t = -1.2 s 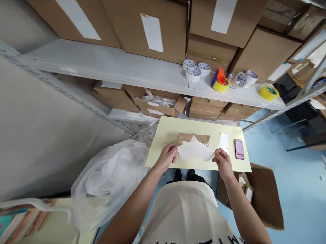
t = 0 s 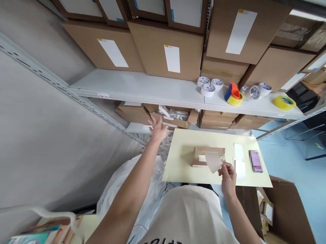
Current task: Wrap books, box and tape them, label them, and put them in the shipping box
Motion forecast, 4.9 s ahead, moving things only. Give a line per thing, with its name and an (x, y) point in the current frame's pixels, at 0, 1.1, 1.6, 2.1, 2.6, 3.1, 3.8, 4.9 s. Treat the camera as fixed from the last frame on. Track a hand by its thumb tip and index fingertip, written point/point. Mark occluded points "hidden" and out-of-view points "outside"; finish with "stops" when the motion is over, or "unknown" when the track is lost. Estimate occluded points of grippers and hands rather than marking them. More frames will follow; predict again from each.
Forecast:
white adhesive label: (214, 161) (212, 160) (211, 157) (209, 158) (209, 156) (209, 154) (208, 156) (202, 160)
left hand: (170, 125)/(167, 119) (203, 159)/(200, 164) (203, 157)/(202, 163) (201, 158)/(201, 162) (203, 156)/(201, 152) (208, 173)/(210, 156) (203, 161)/(204, 150) (193, 152)/(188, 155)
right hand: (224, 163)/(222, 166) (224, 163)/(222, 163) (220, 157)/(218, 157) (218, 159)/(216, 158) (216, 158)/(216, 153) (209, 169)/(213, 155) (213, 163)/(215, 152) (214, 159)/(217, 161)

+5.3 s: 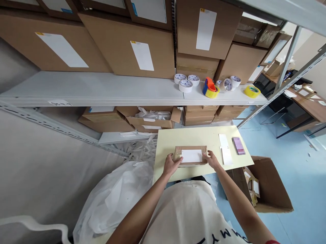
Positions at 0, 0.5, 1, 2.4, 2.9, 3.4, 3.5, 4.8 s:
small taped cardboard box: (191, 156) (192, 157) (190, 157) (268, 190) stops
white adhesive label: (192, 156) (192, 157) (191, 156) (286, 190) (286, 190) hidden hidden hidden
left hand: (181, 157)/(172, 154) (183, 159)/(177, 156) (178, 152)/(177, 152) (269, 180)/(263, 174) (233, 174)/(226, 171) (182, 229)/(179, 222) (175, 240)/(173, 232) outside
right hand: (204, 153)/(207, 151) (201, 159)/(206, 151) (203, 155)/(206, 151) (279, 198)/(285, 199) (244, 179)/(240, 170) (198, 216)/(193, 206) (190, 221)/(186, 211) outside

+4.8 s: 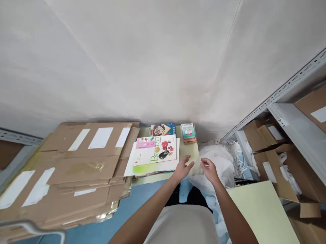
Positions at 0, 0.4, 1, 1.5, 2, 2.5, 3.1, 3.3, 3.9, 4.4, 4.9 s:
small teal book: (188, 131) (188, 131) (188, 132) (200, 153) (231, 207) outside outside outside outside outside outside
left hand: (194, 161)/(191, 156) (188, 134)/(183, 135) (189, 137)/(186, 138) (196, 158)/(190, 156) (221, 216)/(221, 201) outside outside outside outside outside/(286, 241) outside/(280, 241)
right hand: (200, 162)/(200, 159) (195, 141)/(194, 134) (191, 141)/(192, 136) (205, 156)/(205, 154) (244, 212)/(241, 200) outside outside outside outside outside outside

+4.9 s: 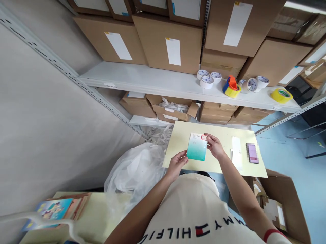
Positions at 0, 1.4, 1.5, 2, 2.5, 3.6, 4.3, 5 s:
small teal book: (197, 147) (200, 146) (201, 145) (197, 145) (182, 145) (181, 131) stops
left hand: (187, 157)/(188, 152) (196, 152)/(194, 148) (197, 150)/(196, 147) (195, 150)/(190, 150) (180, 149)/(177, 148) (174, 137)/(175, 136) (175, 143)/(172, 143) (196, 153)/(193, 154)
right hand: (207, 136)/(204, 135) (207, 135)/(204, 132) (212, 136)/(208, 132) (205, 148)/(203, 146) (187, 147)/(187, 144) (182, 136)/(186, 134) (188, 144)/(192, 140) (215, 146)/(213, 145)

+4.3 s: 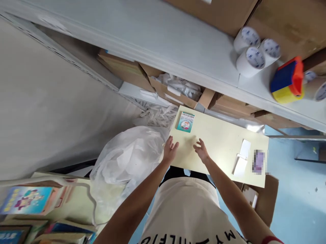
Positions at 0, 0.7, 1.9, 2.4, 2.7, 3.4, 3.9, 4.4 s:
orange and blue tape dispenser: (288, 81) (288, 81) (267, 140) (232, 151) stops
left hand: (177, 142)/(173, 137) (204, 171)/(198, 165) (261, 151)/(255, 137) (232, 160)/(226, 152) (229, 161)/(226, 151) (211, 168)/(206, 152) (141, 202)/(138, 195) (129, 191)/(125, 186)
right hand: (193, 145)/(198, 138) (230, 166)/(224, 158) (264, 155)/(273, 143) (230, 162)/(233, 153) (229, 161)/(233, 152) (237, 162)/(241, 155) (182, 175)/(181, 165) (149, 168)/(147, 165)

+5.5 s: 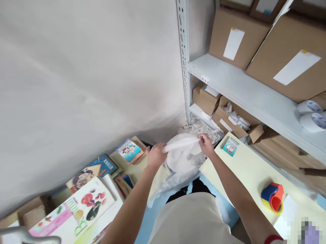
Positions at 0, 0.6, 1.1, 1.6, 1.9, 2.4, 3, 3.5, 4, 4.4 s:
small teal book: (231, 146) (231, 146) (231, 146) (231, 146) (231, 146) (231, 146) (231, 146) (231, 146) (232, 147) (244, 170)
white foam wrapping sheet: (182, 146) (212, 167) (244, 190) (241, 176) (231, 177) (231, 178) (225, 177) stops
left hand: (166, 151)/(168, 147) (201, 170)/(189, 139) (227, 186)/(224, 172) (221, 157)/(218, 148) (216, 155)/(213, 149) (226, 175)/(228, 164) unknown
right hand: (199, 141)/(196, 136) (220, 172)/(225, 164) (281, 206)/(281, 199) (281, 211)/(278, 209) (257, 206)/(255, 211) (253, 208)/(248, 195) (246, 193)/(248, 182) (234, 169)/(237, 164) (230, 153)/(233, 151) (248, 177)/(249, 178)

